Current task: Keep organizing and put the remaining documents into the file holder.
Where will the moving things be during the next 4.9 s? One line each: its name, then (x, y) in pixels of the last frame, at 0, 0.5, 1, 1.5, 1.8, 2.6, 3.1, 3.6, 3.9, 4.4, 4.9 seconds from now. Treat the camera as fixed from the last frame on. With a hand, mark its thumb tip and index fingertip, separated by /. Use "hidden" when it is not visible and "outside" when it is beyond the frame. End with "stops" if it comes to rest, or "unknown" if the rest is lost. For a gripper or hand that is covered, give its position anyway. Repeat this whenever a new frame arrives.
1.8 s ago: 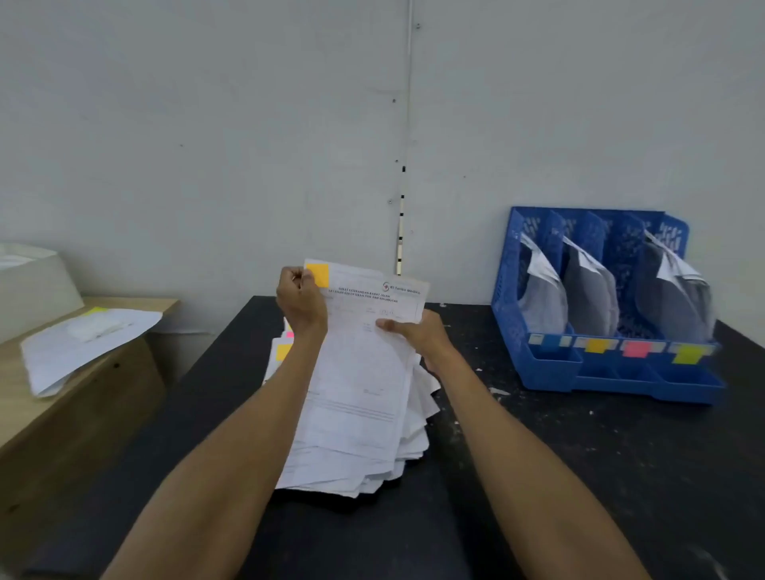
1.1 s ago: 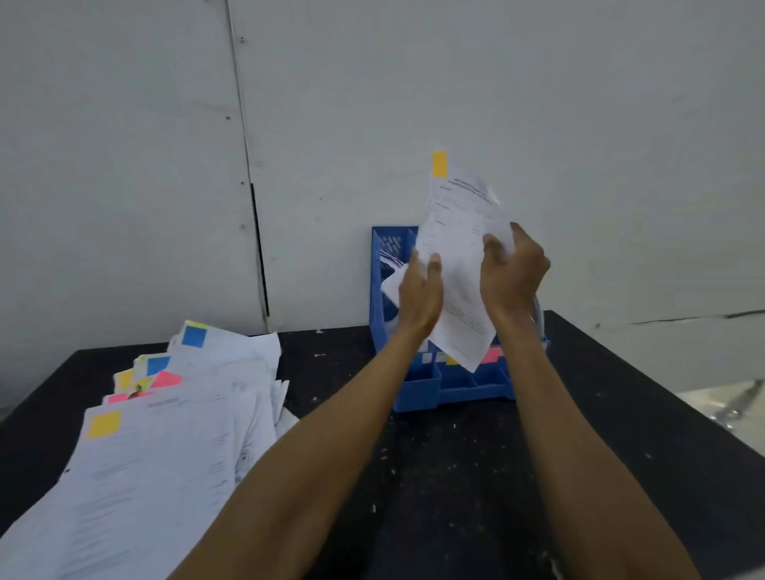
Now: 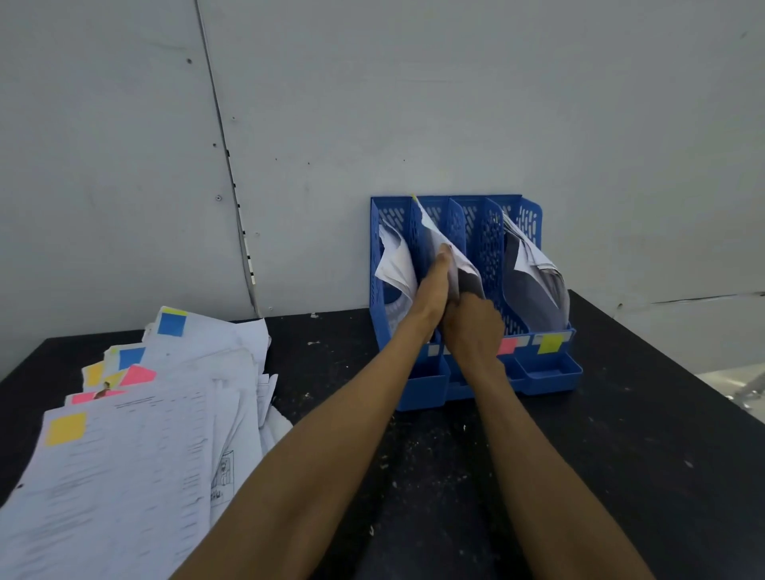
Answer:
letterhead form with orange tab: (454, 261) (440, 249) hidden hidden hidden hidden hidden hidden hidden hidden hidden
printed list sheet with orange tab: (126, 484) (126, 484) (126, 484) (68, 544) (60, 550) (74, 491) (345, 332) (505, 259) (528, 249) (477, 252) (470, 260)
left hand: (449, 250)/(450, 262) (423, 219)/(440, 224) (90, 409)/(89, 389) (4, 450)/(15, 449) outside/(13, 456) outside/(11, 388) (324, 280)/(305, 255) (514, 235)/(485, 240) (530, 241)/(505, 252) (492, 229)/(474, 239) (474, 232)/(461, 234)
right hand: (455, 307)/(458, 313) (435, 264)/(445, 252) (204, 385)/(217, 372) (170, 417)/(189, 386) (164, 420)/(193, 377) (149, 414)/(167, 403) (381, 297)/(389, 289) (539, 258)/(534, 256) (561, 268)/(559, 256) (483, 269)/(485, 265) (455, 314)/(458, 322)

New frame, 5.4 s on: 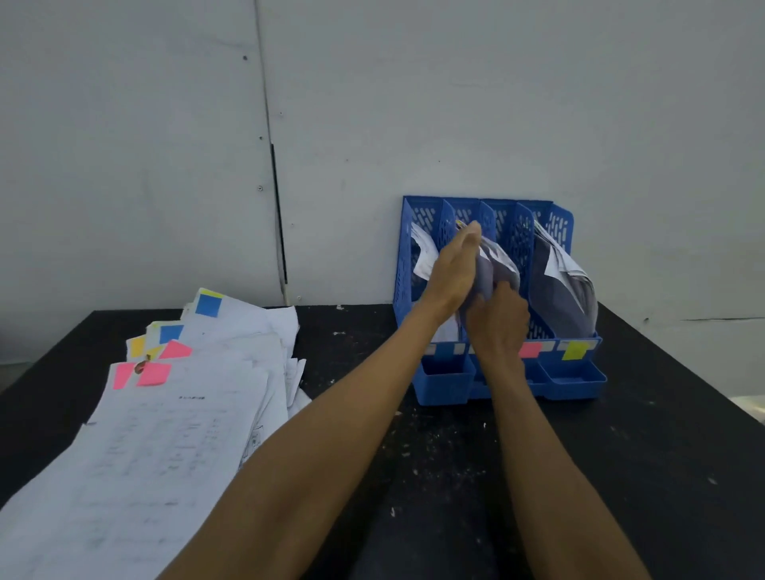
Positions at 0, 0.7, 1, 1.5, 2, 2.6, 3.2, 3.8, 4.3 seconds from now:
clipped document with pink tab: (155, 460) (155, 460) (155, 460) (147, 490) (149, 486) (144, 487) (143, 492) (143, 448) (356, 321)
left hand: (477, 231)/(477, 227) (114, 402)/(113, 384) (125, 397)/(108, 392) (143, 371)/(122, 374) (141, 383)/(128, 407) (121, 382)/(116, 369) (118, 386)/(114, 375) (99, 339)/(89, 340) (339, 257)/(284, 213)
right hand: (487, 298)/(489, 297) (201, 399)/(218, 380) (193, 411)/(219, 392) (193, 411)/(218, 395) (195, 412)/(220, 394) (194, 411)/(219, 393) (194, 411)/(219, 393) (196, 395)/(269, 355) (390, 295)/(393, 298)

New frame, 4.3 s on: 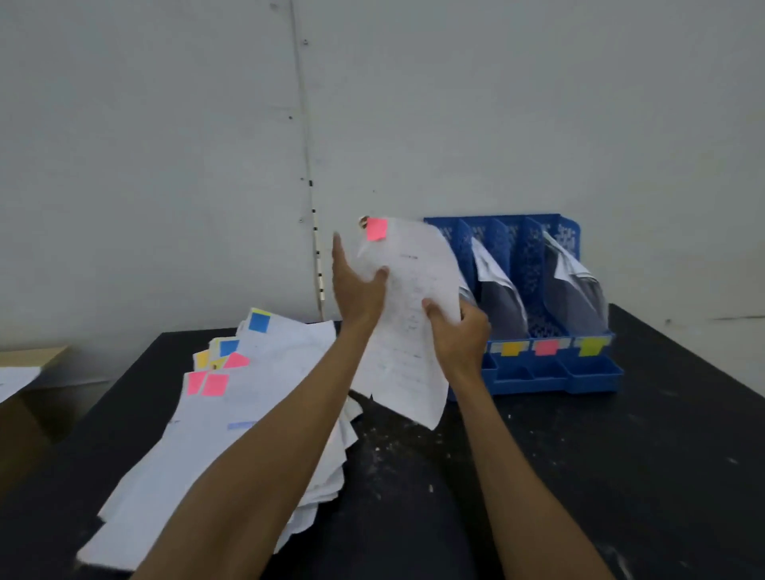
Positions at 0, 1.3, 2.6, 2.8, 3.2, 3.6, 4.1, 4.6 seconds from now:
clipped document with pink tab: (404, 317) (514, 255) (501, 266) hidden hidden hidden hidden hidden
blue-stamped sheet with pink tab: (197, 448) (197, 448) (197, 448) (197, 448) (197, 448) (197, 448) (227, 462) (278, 387)
left hand: (385, 270)/(340, 236) (511, 246)/(514, 259) (474, 238)/(470, 232) (386, 258)/(394, 251) (211, 392)/(214, 379) (203, 397)/(193, 381) (194, 385)/(201, 393) (230, 313)/(229, 310)
right hand: (430, 297)/(431, 300) (532, 275)/(532, 275) (498, 288)/(512, 277) (444, 283)/(450, 267) (290, 379)/(295, 368) (276, 393)/(284, 389) (272, 395)/(296, 362) (314, 348)/(326, 343)

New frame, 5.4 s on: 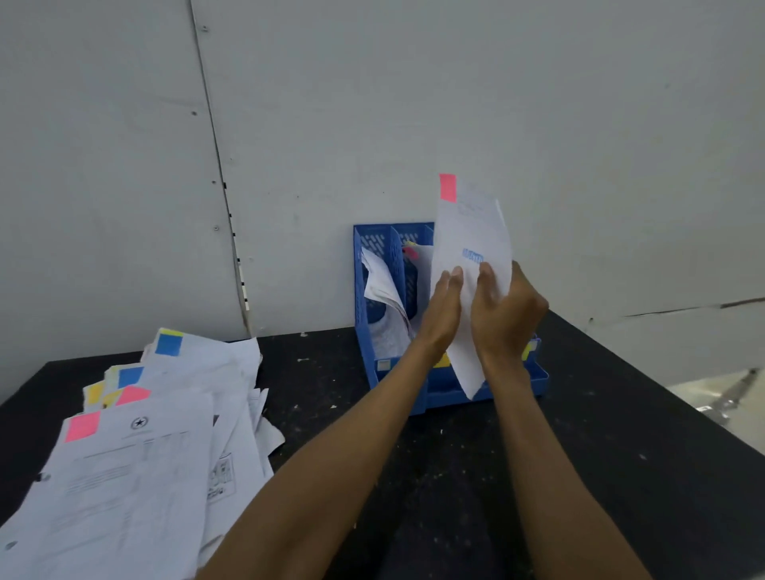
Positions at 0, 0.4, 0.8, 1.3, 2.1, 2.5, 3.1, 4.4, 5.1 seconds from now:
blue-stamped sheet with pink tab: (470, 273) (441, 274) (431, 270) (431, 275) hidden hidden hidden hidden hidden
star emblem form with pink tab: (119, 496) (119, 496) (119, 496) (119, 496) (119, 496) (164, 496) (164, 498) (171, 456) (464, 281)
left hand: (463, 269)/(460, 272) (435, 270)/(445, 277) (443, 272)/(440, 280) (426, 271)/(421, 265) (106, 405)/(112, 403) (54, 455)/(36, 439) (62, 435)/(58, 436) (74, 387)/(75, 376) (458, 284)/(441, 269)
right hand: (490, 262)/(495, 259) (460, 296)/(463, 310) (450, 324)/(448, 330) (442, 323)/(444, 326) (187, 402)/(198, 382) (158, 437)/(189, 412) (161, 436)/(192, 403) (188, 411)/(199, 403) (484, 284)/(496, 276)

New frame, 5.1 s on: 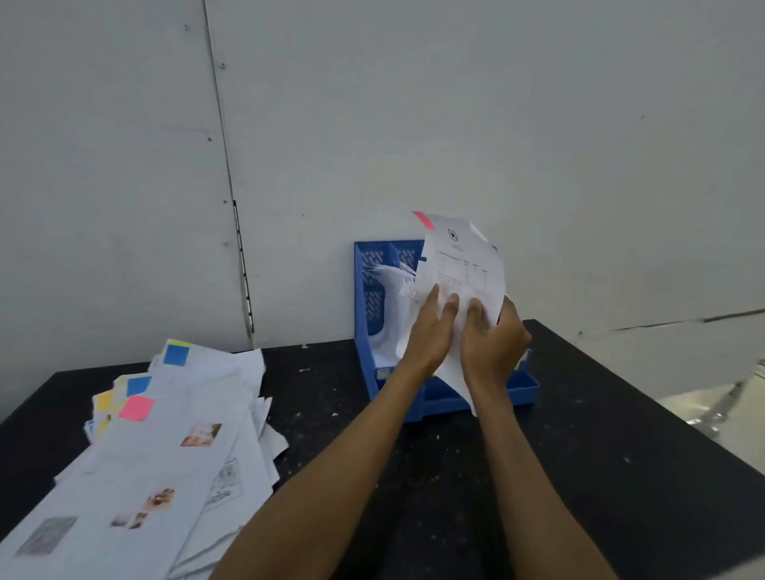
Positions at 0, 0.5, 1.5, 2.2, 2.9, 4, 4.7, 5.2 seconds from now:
star emblem form with pink tab: (459, 293) (465, 286) (425, 279) (430, 272) (426, 278) (428, 271) hidden hidden
photo sheet with pink tab: (137, 490) (137, 490) (137, 490) (137, 490) (137, 490) (137, 490) (137, 490) (133, 509)
left hand: (453, 296)/(438, 282) (460, 277)/(447, 277) (443, 272)/(427, 271) (440, 272)/(417, 250) (433, 282)/(420, 269) (460, 266)/(424, 260) (128, 437)/(120, 428) (93, 447)/(84, 433)
right hand: (477, 295)/(488, 288) (478, 293)/(481, 288) (435, 335)/(437, 340) (445, 312)/(447, 315) (448, 330)/(464, 317) (445, 295)/(466, 286) (206, 419)/(217, 409) (202, 430)/(227, 407)

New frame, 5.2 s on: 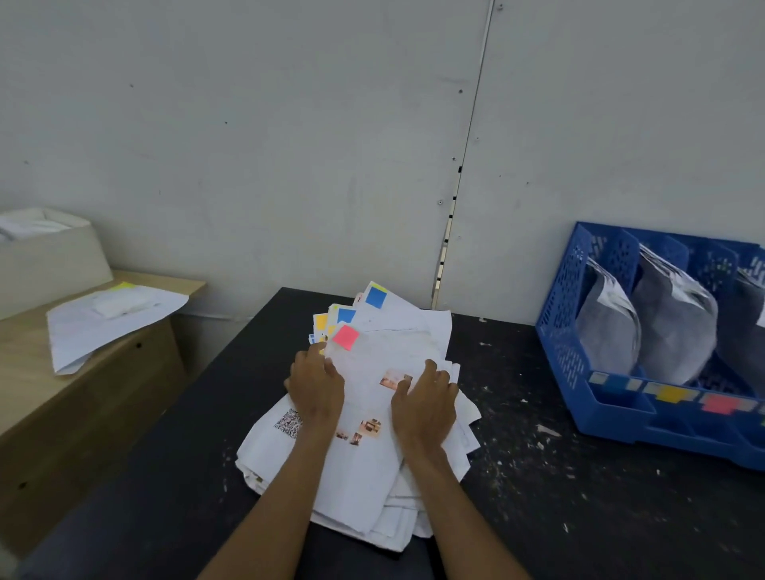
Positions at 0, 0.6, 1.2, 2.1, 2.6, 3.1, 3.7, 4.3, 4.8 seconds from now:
photo sheet with pink tab: (362, 425) (359, 413) (590, 325) outside (692, 280) (725, 288) (701, 267) (687, 267) (684, 318)
left hand: (326, 359)/(318, 345) (302, 356)/(300, 349) (549, 297)/(520, 266) (759, 257)/(714, 261) (722, 279)/(679, 285) (751, 258)/(683, 264) outside/(700, 255) (742, 276)/(660, 253) (417, 325)/(413, 311)
right hand: (410, 375)/(429, 360) (398, 366)/(408, 368) (624, 307)/(620, 302) outside (712, 327)/(709, 335) (707, 313)/(744, 318) (667, 342)/(694, 337) (691, 307)/(749, 292) (457, 335)/(468, 321)

